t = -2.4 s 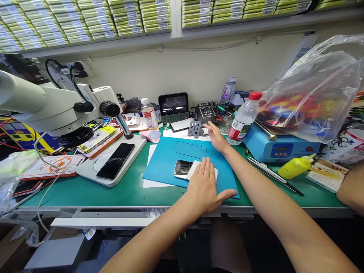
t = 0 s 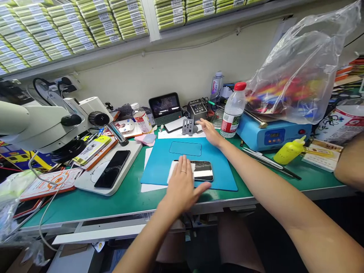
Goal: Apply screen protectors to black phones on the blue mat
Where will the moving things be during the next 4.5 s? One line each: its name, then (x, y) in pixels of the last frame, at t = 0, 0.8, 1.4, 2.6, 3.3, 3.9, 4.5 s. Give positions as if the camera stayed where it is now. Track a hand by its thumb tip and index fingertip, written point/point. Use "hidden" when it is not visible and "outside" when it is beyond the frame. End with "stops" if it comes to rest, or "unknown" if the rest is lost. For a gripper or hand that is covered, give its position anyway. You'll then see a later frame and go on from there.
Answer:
white cleaning wipe: (179, 171) (181, 169) (183, 171) (189, 162) (197, 164) (182, 170) (175, 164)
left hand: (212, 180)/(190, 158) (211, 173)/(190, 154) (214, 180)/(191, 158) (226, 168)/(199, 147) (239, 179)/(209, 152) (216, 192)/(197, 159) (198, 170)/(183, 152)

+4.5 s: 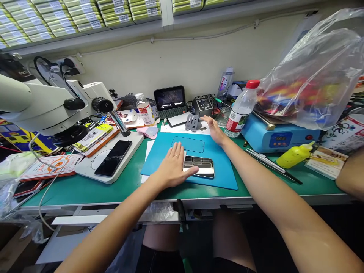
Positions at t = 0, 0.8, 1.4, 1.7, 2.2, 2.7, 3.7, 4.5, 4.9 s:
white cleaning wipe: (176, 159) (173, 166) (188, 158) (177, 166) (189, 158) (181, 165) (193, 168) (179, 166) (191, 160)
left hand: (200, 167)/(185, 148) (201, 177)/(182, 154) (218, 163)/(197, 146) (211, 181)/(189, 154) (221, 162)/(198, 145) (220, 189)/(195, 155) (236, 205)/(206, 161) (216, 191)/(193, 158) (227, 171)/(201, 148)

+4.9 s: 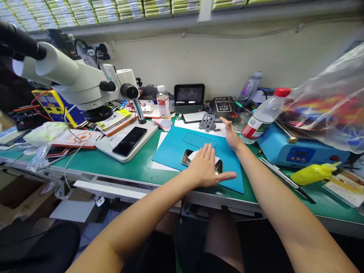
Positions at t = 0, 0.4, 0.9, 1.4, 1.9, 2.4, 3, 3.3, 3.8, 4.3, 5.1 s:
white cleaning wipe: (202, 159) (185, 158) (197, 154) (215, 167) (182, 155) (213, 168) (210, 169) (207, 163) (192, 162) (197, 161) (203, 159)
left hand: (238, 176)/(214, 150) (218, 178)/(197, 149) (225, 167)/(205, 146) (261, 201)/(227, 161) (211, 167)/(191, 146) (257, 207)/(224, 161) (249, 189)/(229, 155) (238, 171)/(221, 146) (218, 174)/(208, 147) (222, 157)/(206, 137) (235, 162)/(216, 139)

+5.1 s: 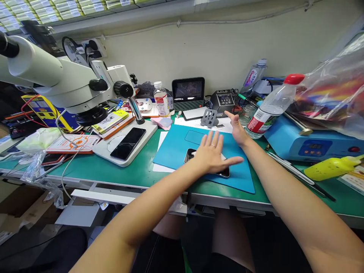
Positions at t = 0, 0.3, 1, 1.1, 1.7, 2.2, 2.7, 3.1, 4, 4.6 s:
white cleaning wipe: (208, 157) (196, 162) (192, 158) (191, 161) (197, 153) (210, 157) (199, 158) (178, 144) (169, 141) (160, 140)
left hand: (243, 159)/(220, 135) (225, 168)/(207, 140) (221, 161)/(206, 137) (224, 170)/(208, 142) (231, 158)/(214, 136) (250, 170)/(229, 141) (229, 180)/(223, 147) (187, 158)/(185, 136) (169, 138)/(174, 136) (201, 149)/(201, 121)
right hand: (239, 115)/(223, 111) (237, 115)/(221, 111) (236, 116)/(221, 112) (234, 116)/(219, 112) (236, 116)/(223, 111) (235, 116)/(221, 111) (232, 117)/(218, 114) (207, 135)/(206, 127) (205, 144)/(202, 129) (219, 149)/(216, 139)

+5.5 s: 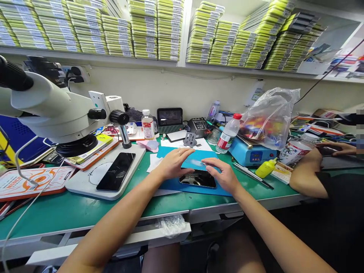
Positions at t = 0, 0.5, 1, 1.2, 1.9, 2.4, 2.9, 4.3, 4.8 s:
clear black-edged screen protector: (197, 162) (198, 166) (201, 170) (198, 173) (199, 175) stops
left hand: (194, 171)/(197, 151) (197, 178)/(200, 160) (195, 182)/(194, 166) (192, 184)/(192, 166) (194, 188)/(195, 168) (180, 169)/(184, 165) (188, 184)/(190, 167) (189, 184)/(192, 170) (190, 188)/(194, 168)
right hand: (206, 166)/(201, 162) (211, 153)/(203, 161) (206, 181)/(207, 161) (205, 182)/(205, 163) (208, 184)/(207, 162) (207, 184)/(206, 164) (206, 186)/(205, 166) (207, 187)/(205, 166) (209, 187)/(206, 171)

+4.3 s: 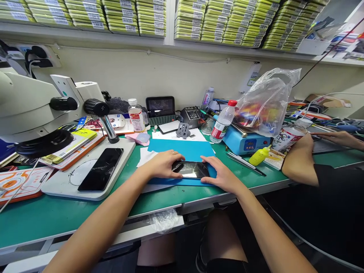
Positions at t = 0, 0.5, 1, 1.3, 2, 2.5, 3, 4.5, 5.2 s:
left hand: (181, 177)/(185, 162) (183, 181)/(187, 160) (171, 162)/(177, 155) (175, 173)/(176, 160) (178, 178)/(177, 163) stops
right hand: (200, 178)/(199, 157) (203, 178)/(199, 162) (208, 176)/(201, 164) (208, 176)/(201, 165) (205, 177)/(201, 162) (205, 176)/(201, 162) (205, 176)/(201, 162) (202, 177)/(198, 160) (202, 176)/(199, 159)

